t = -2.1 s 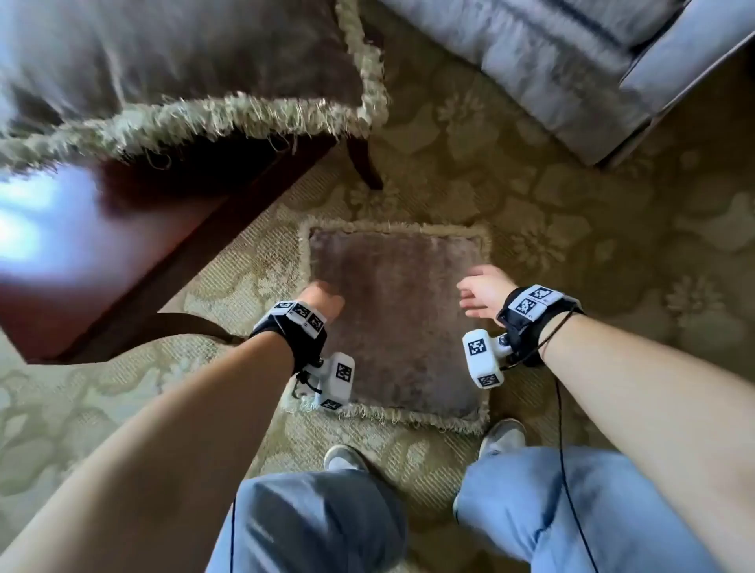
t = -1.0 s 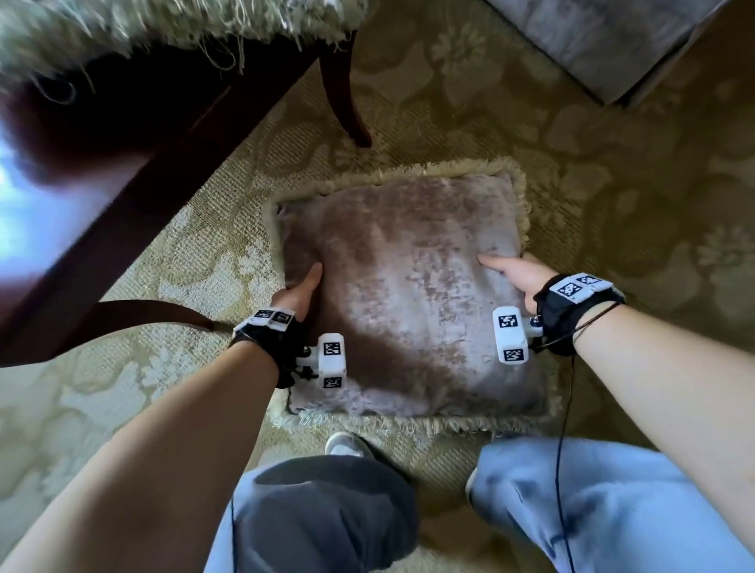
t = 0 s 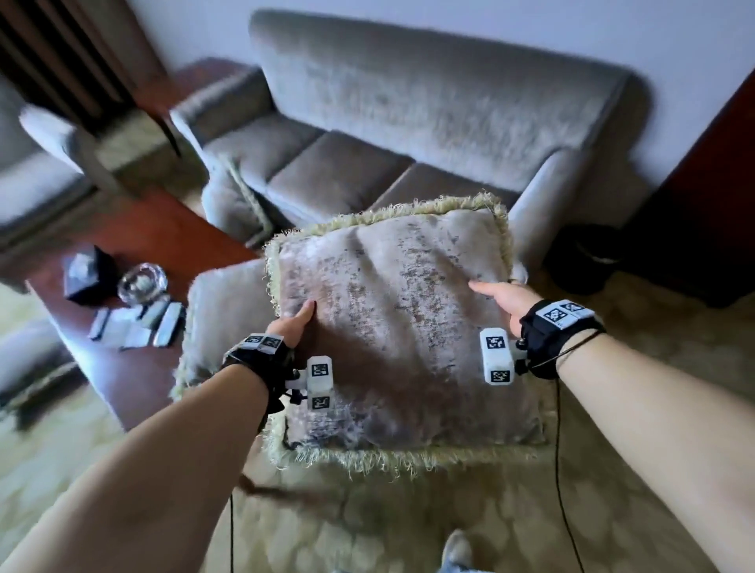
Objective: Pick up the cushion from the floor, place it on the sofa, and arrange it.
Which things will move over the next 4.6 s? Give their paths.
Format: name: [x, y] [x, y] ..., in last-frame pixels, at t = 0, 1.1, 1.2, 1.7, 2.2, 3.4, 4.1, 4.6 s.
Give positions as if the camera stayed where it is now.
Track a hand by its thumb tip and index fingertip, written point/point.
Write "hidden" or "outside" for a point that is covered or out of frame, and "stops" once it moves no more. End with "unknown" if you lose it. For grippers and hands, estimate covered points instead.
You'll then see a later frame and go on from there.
mottled taupe fringed cushion: [403, 333] [395, 72] [411, 66] [452, 47] [452, 62] [477, 110] [474, 110] [472, 114]
left hand: [309, 298]/[300, 328] [339, 35]/[325, 30] [360, 26]/[347, 21] [410, 21]/[398, 19] [412, 57]/[410, 60] [436, 116]/[434, 120] [431, 115]/[432, 116] [432, 112]/[431, 114]
right hand: [461, 278]/[490, 284] [453, 136]/[454, 134] [461, 132]/[462, 130] [499, 83]/[503, 91] [488, 77]/[498, 84] [507, 124]/[514, 126] [506, 125]/[520, 125] [513, 125]/[524, 129]

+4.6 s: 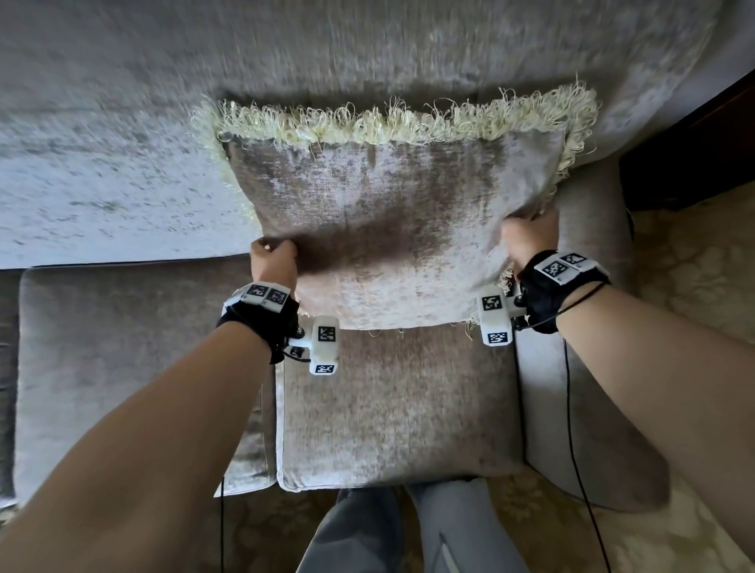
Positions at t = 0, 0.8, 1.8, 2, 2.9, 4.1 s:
mottled taupe fringed cushion: [395, 219] [396, 219] [393, 211] [393, 212] [389, 210] [388, 199]
left hand: [291, 248]/[282, 240] [275, 190]/[264, 205] [335, 183]/[302, 141] [322, 181]/[285, 144] [348, 262]/[358, 269] [353, 303]/[340, 295]
right hand: [510, 218]/[527, 209] [517, 170]/[526, 179] [451, 209]/[465, 163] [470, 206]/[489, 161] [433, 257]/[418, 258] [455, 310]/[442, 302]

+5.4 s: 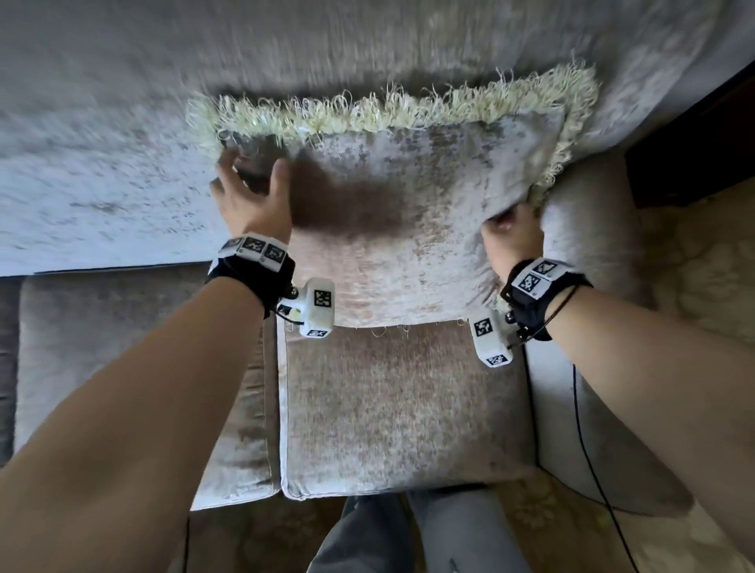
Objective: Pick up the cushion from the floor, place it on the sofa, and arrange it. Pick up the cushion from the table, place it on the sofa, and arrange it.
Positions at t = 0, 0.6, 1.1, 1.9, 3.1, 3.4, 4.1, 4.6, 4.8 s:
mottled taupe fringed cushion: [395, 210] [401, 212] [333, 233] stops
left hand: [279, 166]/[239, 152] [263, 140]/[260, 146] [273, 209]/[219, 157] outside outside outside outside outside outside
right hand: [489, 221]/[498, 210] [477, 249]/[481, 237] [459, 238]/[466, 212] [87, 526]/[82, 434] outside outside outside outside outside

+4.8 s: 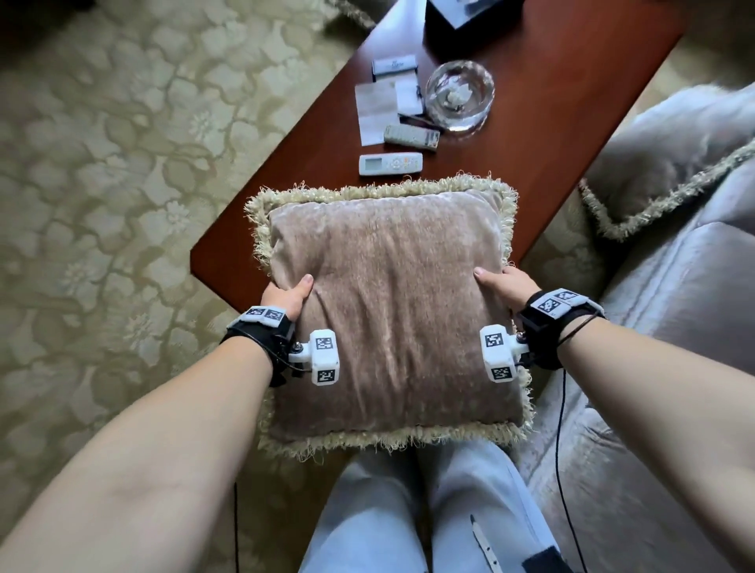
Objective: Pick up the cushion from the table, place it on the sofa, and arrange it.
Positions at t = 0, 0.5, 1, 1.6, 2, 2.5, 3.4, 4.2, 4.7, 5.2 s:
brown velvet fringed cushion: [392, 313] [459, 189] [696, 142] outside outside outside outside outside outside outside
left hand: [311, 272]/[285, 285] [373, 84]/[339, 102] outside outside outside outside outside outside outside outside
right hand: [468, 266]/[478, 281] [726, 159]/[720, 166] outside outside outside outside outside outside outside outside

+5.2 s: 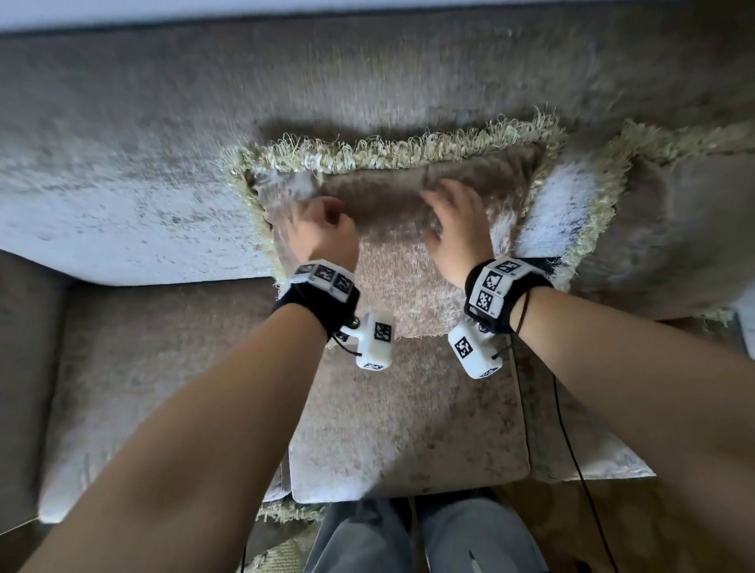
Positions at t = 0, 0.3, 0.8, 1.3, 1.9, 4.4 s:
left hand: [341, 217]/[345, 204] [359, 218]/[347, 183] [351, 197]/[321, 160] [337, 194]/[308, 181] [362, 285]/[375, 289] [324, 331]/[324, 328]
right hand: [429, 228]/[426, 190] [412, 233]/[404, 189] [434, 205]/[452, 162] [475, 199]/[466, 177] [423, 281]/[406, 284] [478, 311]/[475, 312]

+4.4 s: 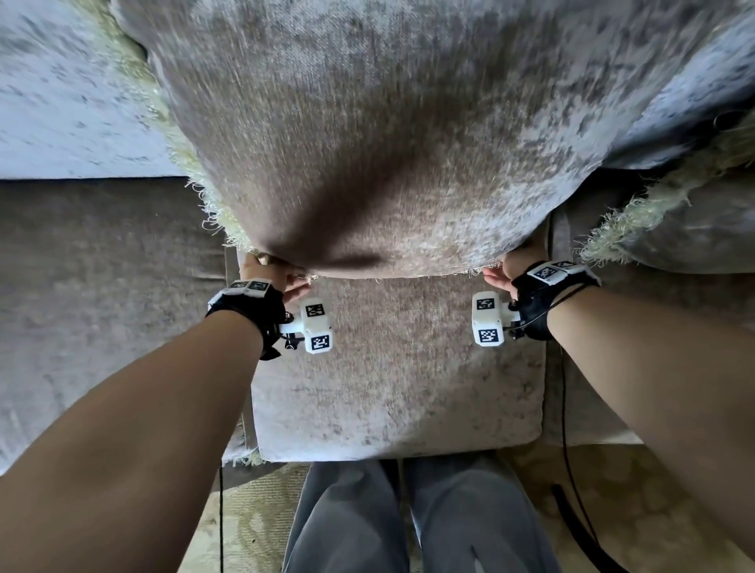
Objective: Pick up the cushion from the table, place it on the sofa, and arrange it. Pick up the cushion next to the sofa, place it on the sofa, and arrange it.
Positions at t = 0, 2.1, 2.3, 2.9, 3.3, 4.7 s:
brown velvet fringed cushion: [395, 118] [341, 204] stops
pinkish taupe fringed cushion: [245, 470] [245, 470] [245, 470] [245, 470] [170, 473] [199, 450]
left hand: [291, 266]/[293, 260] outside outside outside [144, 572]/[158, 559] [206, 548]/[211, 536]
right hand: [514, 246]/[507, 245] outside/[72, 554] outside outside [24, 565]/[15, 542] [60, 567]/outside

